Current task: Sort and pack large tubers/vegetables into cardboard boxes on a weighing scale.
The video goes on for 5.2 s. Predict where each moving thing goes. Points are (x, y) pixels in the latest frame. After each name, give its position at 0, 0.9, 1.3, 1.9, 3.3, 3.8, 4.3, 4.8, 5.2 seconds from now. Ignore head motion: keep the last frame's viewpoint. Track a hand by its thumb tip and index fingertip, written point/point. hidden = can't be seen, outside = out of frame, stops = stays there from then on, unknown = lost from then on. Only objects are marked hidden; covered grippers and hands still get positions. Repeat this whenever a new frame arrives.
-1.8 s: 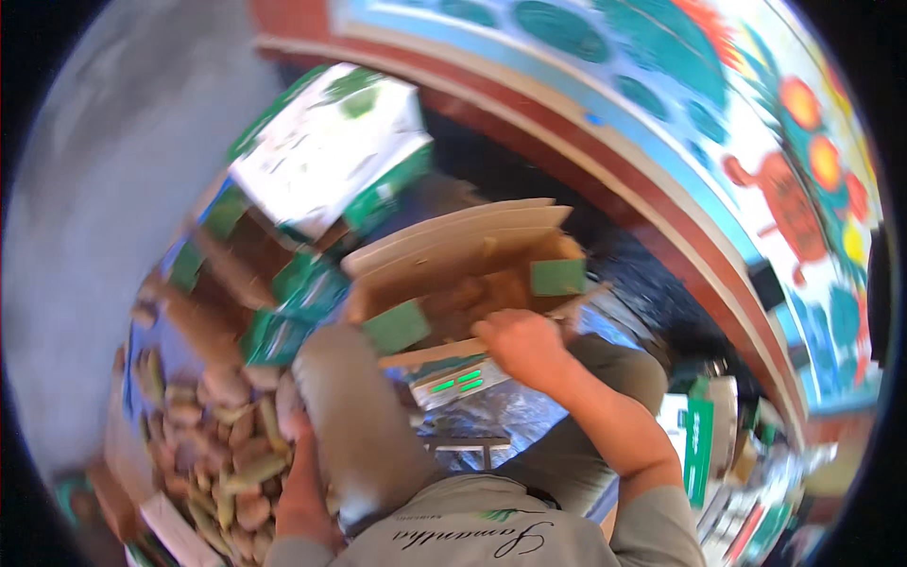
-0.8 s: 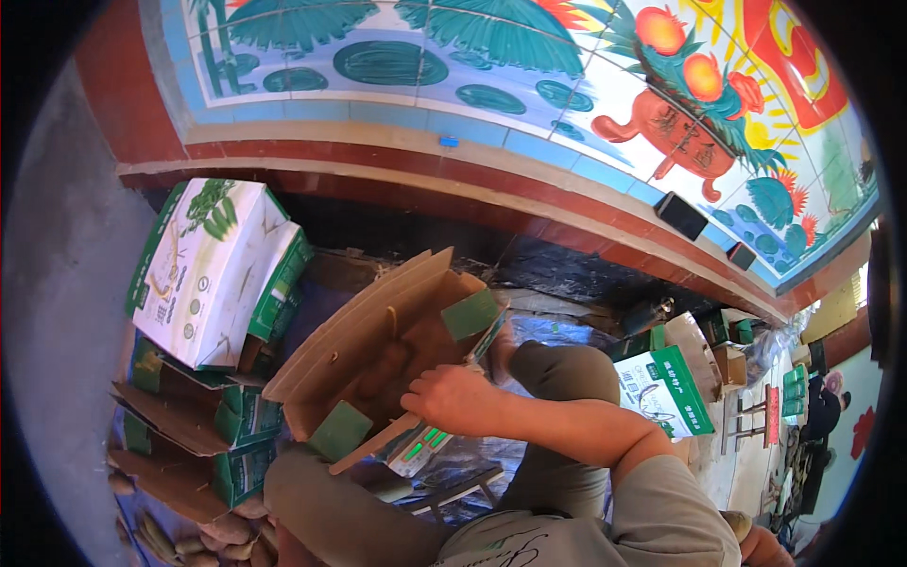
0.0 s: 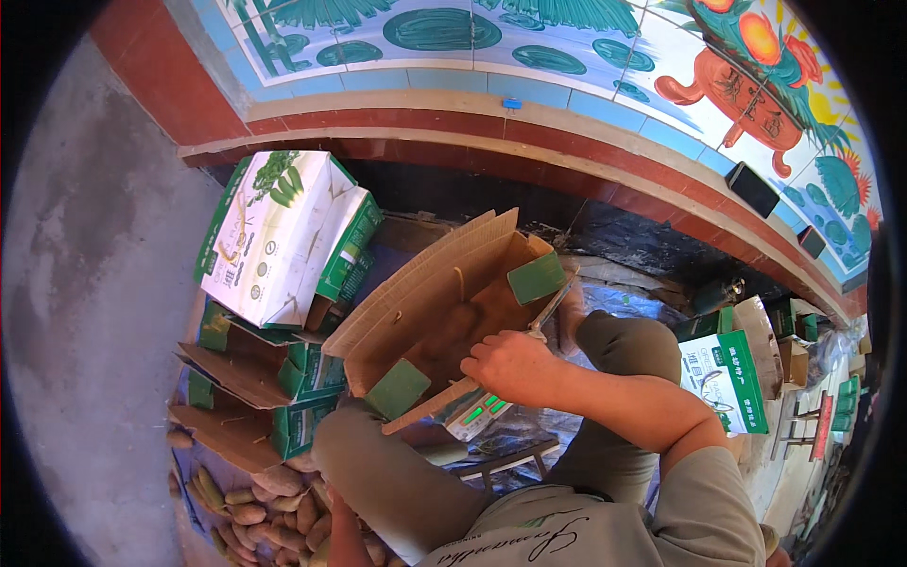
large pinkish sweet potato: hidden hidden (277, 488) (315, 400) (486, 298) stops
left hand: (357, 469)/(334, 461) (326, 484)/(307, 483) (322, 492)/(302, 489) (316, 449)/(259, 411) (378, 347)/(393, 331) (482, 459)/(506, 444) (714, 537)/(752, 519) (711, 543)/(730, 521) (711, 562)/(725, 552)

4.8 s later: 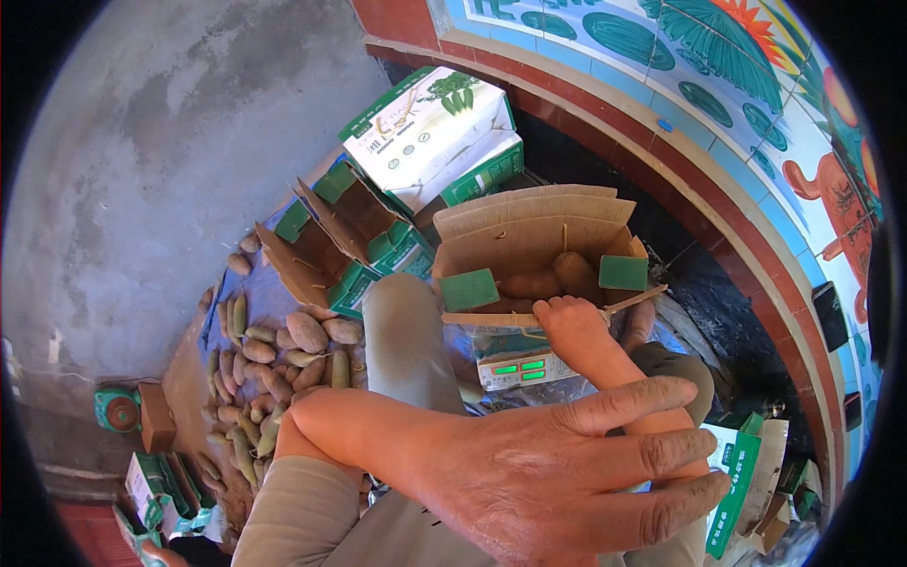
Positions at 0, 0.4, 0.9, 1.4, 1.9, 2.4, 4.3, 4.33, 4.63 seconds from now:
left hand: (666, 513)/(698, 481) (659, 530)/(688, 493) (574, 515)/(609, 468) (328, 315)/(311, 303) (352, 426)/(338, 416) (308, 430)/(286, 408) (414, 252)/(408, 216) (393, 253)/(386, 220) (364, 293)/(358, 275)

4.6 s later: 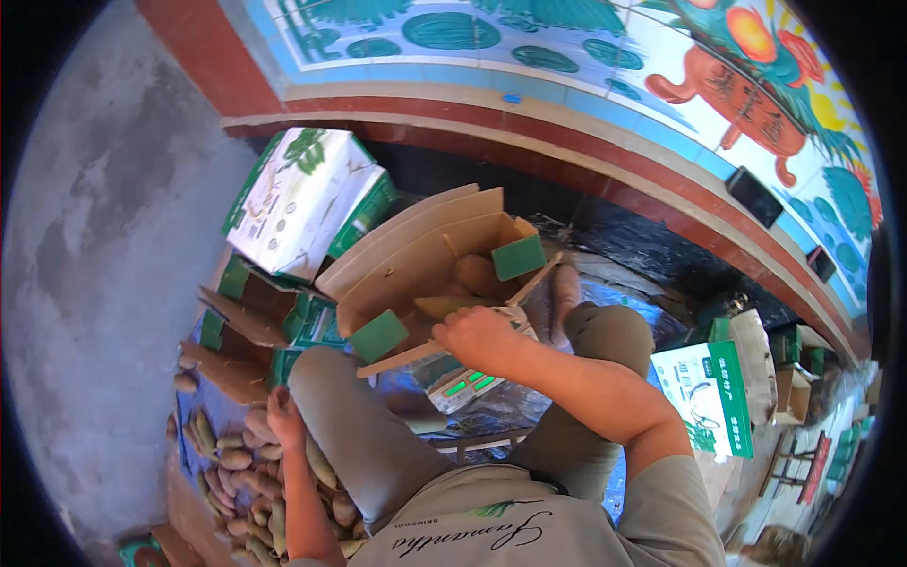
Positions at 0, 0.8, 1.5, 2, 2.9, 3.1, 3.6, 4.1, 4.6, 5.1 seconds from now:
thick green radish: (424, 421) hidden hidden hidden (396, 295) (432, 270) (410, 297) stops
left hand: (292, 378)/(280, 363) (377, 409)/(374, 399) (410, 441)/(408, 434) (390, 460)/(376, 458) (369, 353)/(338, 320) (404, 311)/(382, 279) (289, 412)/(279, 403) (360, 511)/(354, 508) (372, 532)/(357, 526) (371, 545)/(367, 539)
right hand: (457, 342)/(455, 337) (466, 344)/(466, 340) (472, 335)/(456, 322) (472, 335)/(455, 324) (465, 348)/(465, 339) (464, 349)/(463, 335) (466, 338)/(466, 326) (476, 302)/(462, 286) (607, 220)/(607, 211) (605, 249)/(608, 245)

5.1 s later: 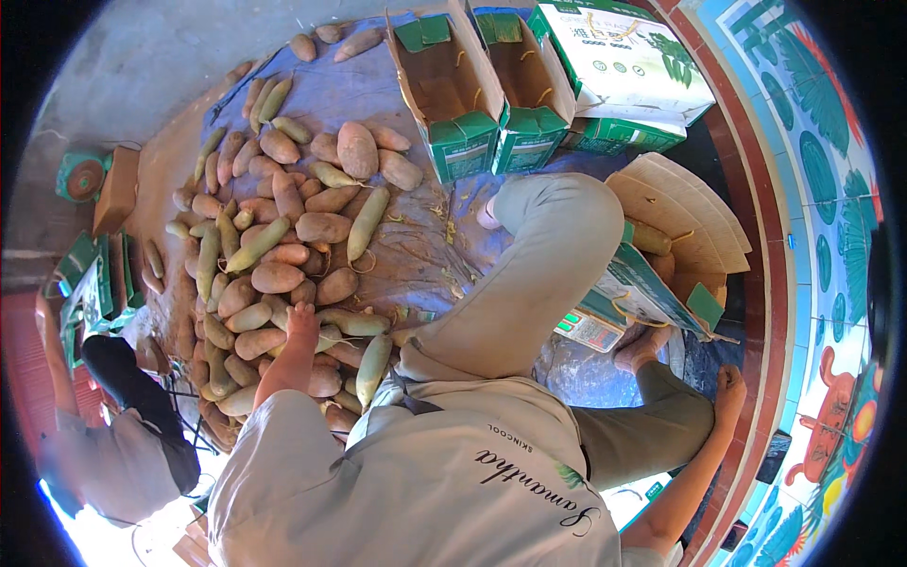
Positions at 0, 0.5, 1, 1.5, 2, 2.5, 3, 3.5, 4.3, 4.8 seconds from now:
green radish with pointed root: hidden (299, 289) (341, 252) (456, 106) (662, 262) stops
left hand: (313, 331)/(314, 322) (304, 292)/(297, 278) (333, 238)/(312, 233) (403, 85)/(401, 85) (677, 183)/(661, 171) (481, 165)/(482, 162) (359, 276)/(354, 278) (325, 315)/(314, 299) (341, 346)/(325, 326) (342, 348)/(327, 325)

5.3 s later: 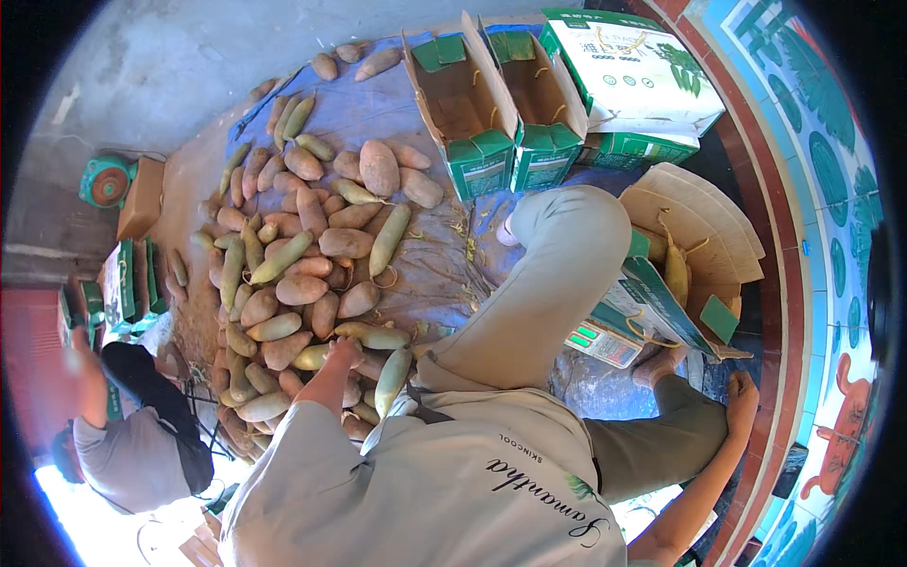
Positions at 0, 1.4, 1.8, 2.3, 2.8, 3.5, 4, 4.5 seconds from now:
green radish with pointed root: (676, 272) (676, 272) (668, 290) (645, 307) (656, 293) stops
left hand: (365, 359)/(356, 339) (403, 335)/(396, 332) (398, 342)/(395, 337) (395, 335)/(391, 328) (397, 333)/(391, 327) (374, 310)/(362, 297) (377, 293)/(362, 281) (390, 278)/(365, 263)
right hand: (736, 377)/(736, 380) (704, 259)/(703, 256) (667, 278)/(677, 253) (636, 296)/(634, 282) (754, 322)/(755, 320) (753, 393)/(750, 410) (751, 391)/(749, 407) unknown

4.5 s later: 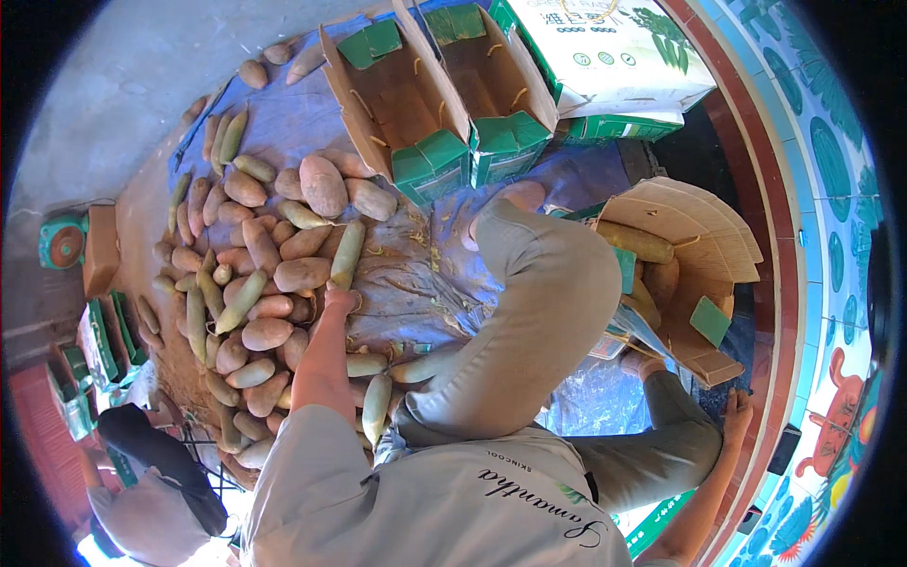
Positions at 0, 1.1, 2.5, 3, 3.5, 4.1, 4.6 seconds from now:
long green radish with curly root: (346, 255) (359, 254) (356, 240) (358, 239) (344, 242) (711, 271) (686, 316)
left hand: (359, 293)/(331, 280) (375, 286)/(375, 292) (365, 257)/(368, 264) (373, 255)/(371, 251) (368, 242)/(372, 250) (625, 193)/(599, 230) (666, 233)/(671, 227)

